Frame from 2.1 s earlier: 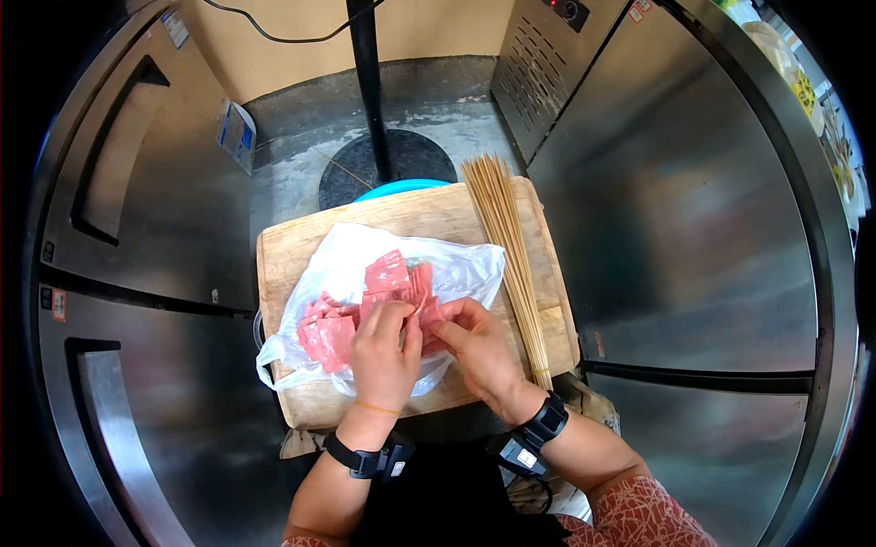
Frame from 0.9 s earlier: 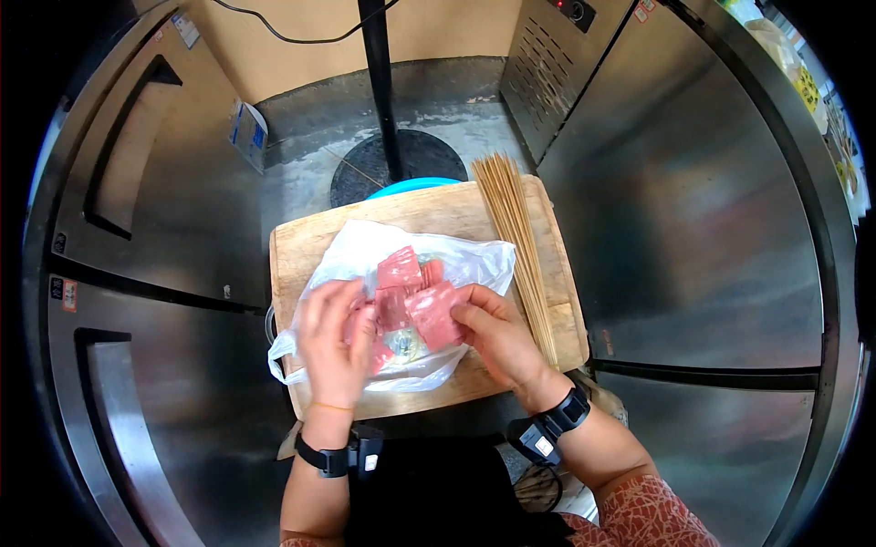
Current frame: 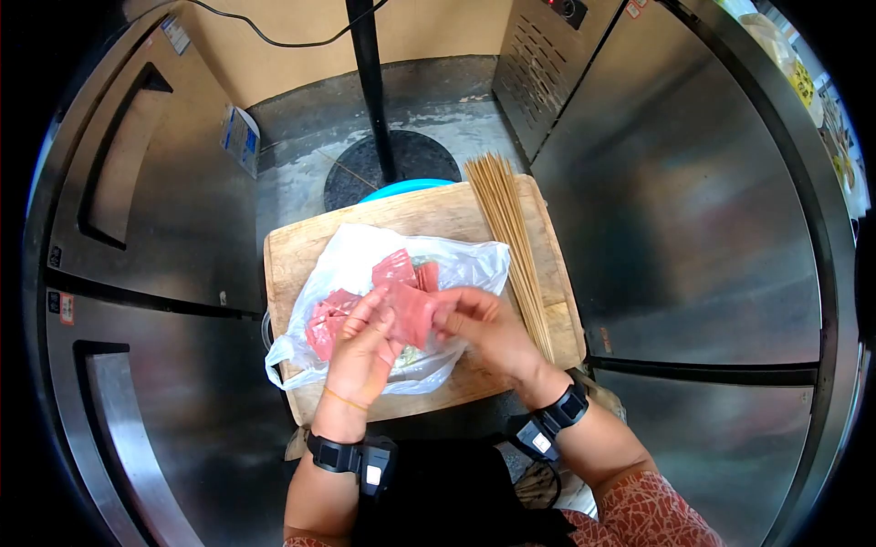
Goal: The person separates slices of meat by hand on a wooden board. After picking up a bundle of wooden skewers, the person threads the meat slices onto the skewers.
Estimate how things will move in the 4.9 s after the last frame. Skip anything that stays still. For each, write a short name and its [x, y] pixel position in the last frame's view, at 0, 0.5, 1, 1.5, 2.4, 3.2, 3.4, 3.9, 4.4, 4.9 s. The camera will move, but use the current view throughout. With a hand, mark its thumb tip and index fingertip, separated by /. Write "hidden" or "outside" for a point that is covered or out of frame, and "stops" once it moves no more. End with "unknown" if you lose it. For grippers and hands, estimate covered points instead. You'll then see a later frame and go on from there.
large stack of pink meat slices: [424, 279] [400, 300] [456, 282] [460, 282] [463, 295] [432, 292] [429, 295] [447, 288] [452, 303] [414, 303]
pink meat slice: [412, 313] [348, 305] [428, 343] hidden hidden hidden hidden hidden hidden hidden
left hand: [386, 312]/[384, 288] [334, 299]/[331, 281] [423, 333]/[423, 309] [441, 322]/[438, 289] [463, 317]/[456, 291] [393, 308]/[392, 295] [348, 323]/[345, 312] [415, 330]/[419, 310] [402, 289]/[433, 282] [412, 309]/[408, 284]
right hand: [438, 319]/[430, 301] [429, 307]/[419, 275] [480, 288]/[484, 282] [486, 284]/[479, 280] [473, 299]/[471, 297] [458, 330]/[442, 283] [449, 314]/[431, 278] [450, 300]/[446, 275] [477, 301]/[465, 293] [451, 315]/[460, 277]

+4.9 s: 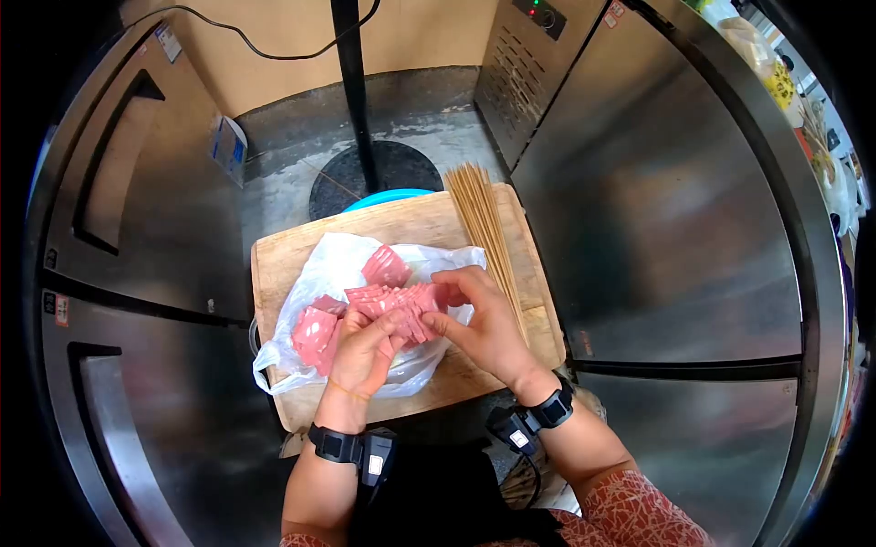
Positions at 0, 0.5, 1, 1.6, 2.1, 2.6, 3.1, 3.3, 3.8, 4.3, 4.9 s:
large stack of pink meat slices: [394, 306] [392, 309] [378, 306] [287, 293] [357, 299] [364, 309] [304, 294] [295, 296] [295, 300] [325, 282] [390, 273]
small stack of pink meat slices: [386, 267] [386, 267] [386, 267] [386, 267] [386, 267] [386, 267] [386, 267] [386, 267] [384, 269] [406, 271] [428, 299]
pink meat slice: hidden [438, 313] [429, 323] [408, 312] [374, 347] [374, 347] [374, 347] [374, 347] [374, 347] [374, 347] hidden
left hand: [392, 312]/[388, 289] [399, 319]/[389, 291] [400, 314]/[379, 294] [260, 292]/[269, 275] [333, 295]/[338, 272] [363, 314]/[363, 290] [284, 291]/[285, 276] [274, 292]/[275, 277] [277, 292]/[279, 278] [311, 288]/[315, 272] [392, 295]/[396, 283]
right hand: [430, 317]/[438, 281] [424, 329]/[435, 311] [416, 331]/[421, 322] [378, 338]/[371, 315] [398, 318]/[395, 284] [392, 325]/[407, 302] [394, 329]/[395, 298] [394, 343]/[383, 320] [388, 297]/[388, 255] [401, 277]/[402, 262] [448, 283]/[433, 281]

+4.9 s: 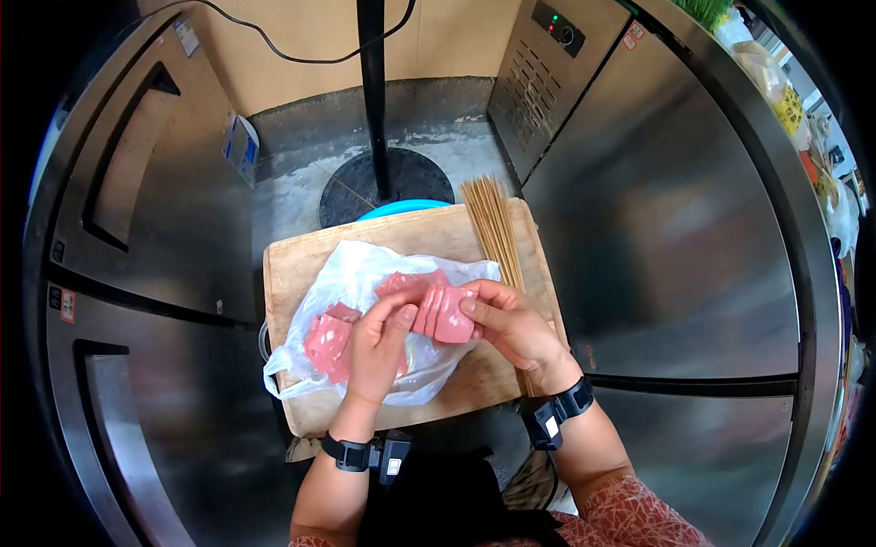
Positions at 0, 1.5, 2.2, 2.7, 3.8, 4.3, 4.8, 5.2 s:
small stack of pink meat slices: [445, 312] [418, 314] [417, 314] [407, 316] [404, 320] [418, 323] [474, 275] [461, 276]
left hand: [413, 308]/[416, 296] [414, 321]/[415, 311] [421, 329]/[421, 320] [420, 326]/[411, 323] [410, 314]/[404, 310] [408, 317]/[410, 309] [393, 312]/[391, 294] [401, 319]/[390, 289]
right hand: [468, 299]/[453, 295] [430, 336]/[431, 300] [432, 328]/[428, 305] [424, 330]/[423, 304] [423, 333]/[422, 304] [426, 326]/[426, 307] [468, 289]/[472, 269] [450, 313]/[444, 288]

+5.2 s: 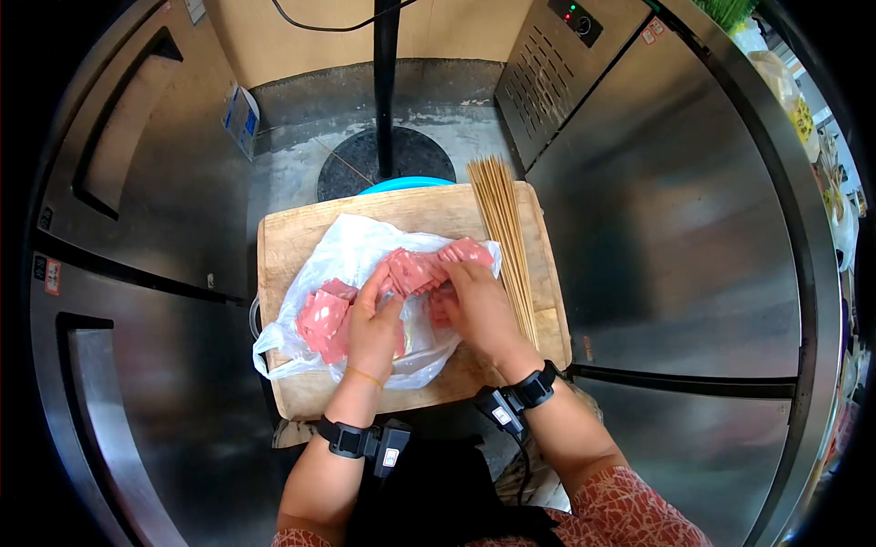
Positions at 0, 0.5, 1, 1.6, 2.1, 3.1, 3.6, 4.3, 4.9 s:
bundle of wooden skewers: [512, 257] [512, 257] [512, 257] [512, 257] [512, 257] [512, 257] [514, 258] [534, 260] [565, 357]
left hand: [401, 297]/[390, 266] [397, 296]/[389, 270] [434, 316]/[427, 309] [417, 305]/[419, 294] [422, 304]/[426, 293] [410, 311]/[405, 278] [408, 303]/[402, 269] [405, 299]/[405, 274] unknown
right hand: [452, 294]/[448, 267] [454, 319]/[456, 294] [459, 307]/[459, 297] [437, 327]/[445, 306] [443, 317]/[452, 298] [471, 301]/[479, 268] [501, 279]/[512, 251] [517, 263]/[522, 254] unknown

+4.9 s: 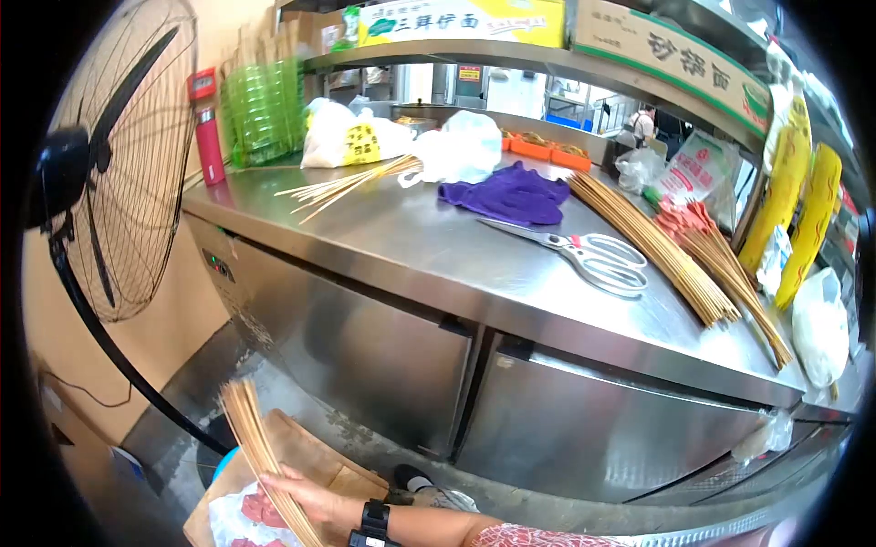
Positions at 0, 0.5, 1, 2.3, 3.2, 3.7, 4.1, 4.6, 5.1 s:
bundle of wooden skewers: [326, 498] [364, 539] [333, 537] [304, 544] stops
pink meat slice: hidden hidden outside [238, 531] [230, 528] [231, 528] [238, 530] [242, 532] [245, 532]

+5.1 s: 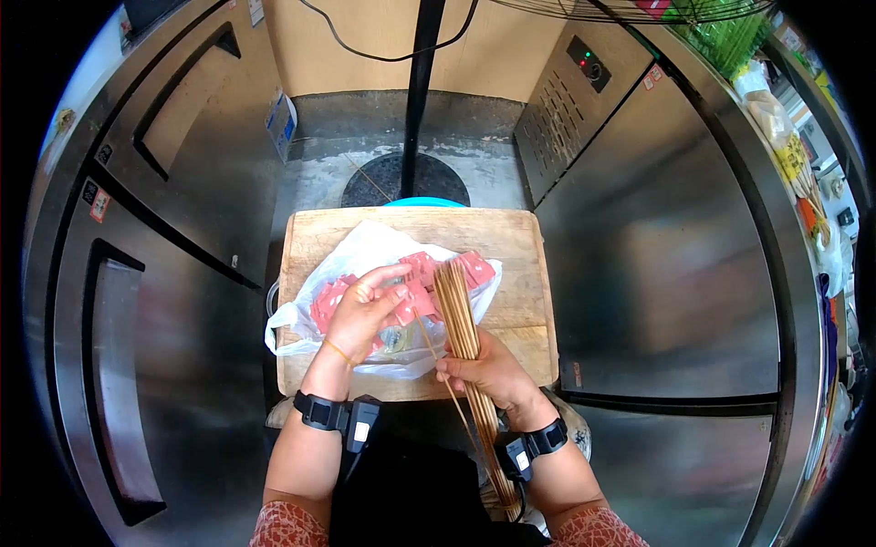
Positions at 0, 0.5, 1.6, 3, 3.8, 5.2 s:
pink meat slice: [412, 302] [416, 304] [432, 327] hidden hidden hidden
pink meat slice: hidden hidden hidden [356, 300] [387, 278] [398, 300]
left hand: [404, 289]/[413, 282] [412, 297]/[418, 287] [431, 320]/[423, 305] [373, 306]/[363, 299] [377, 277]/[379, 269] [390, 287]/[396, 282]
right hand: [439, 363]/[447, 347] [439, 361]/[448, 348] [454, 363]/[450, 337] [466, 363]/[447, 352] [436, 367]/[430, 355] [425, 371]/[418, 350]

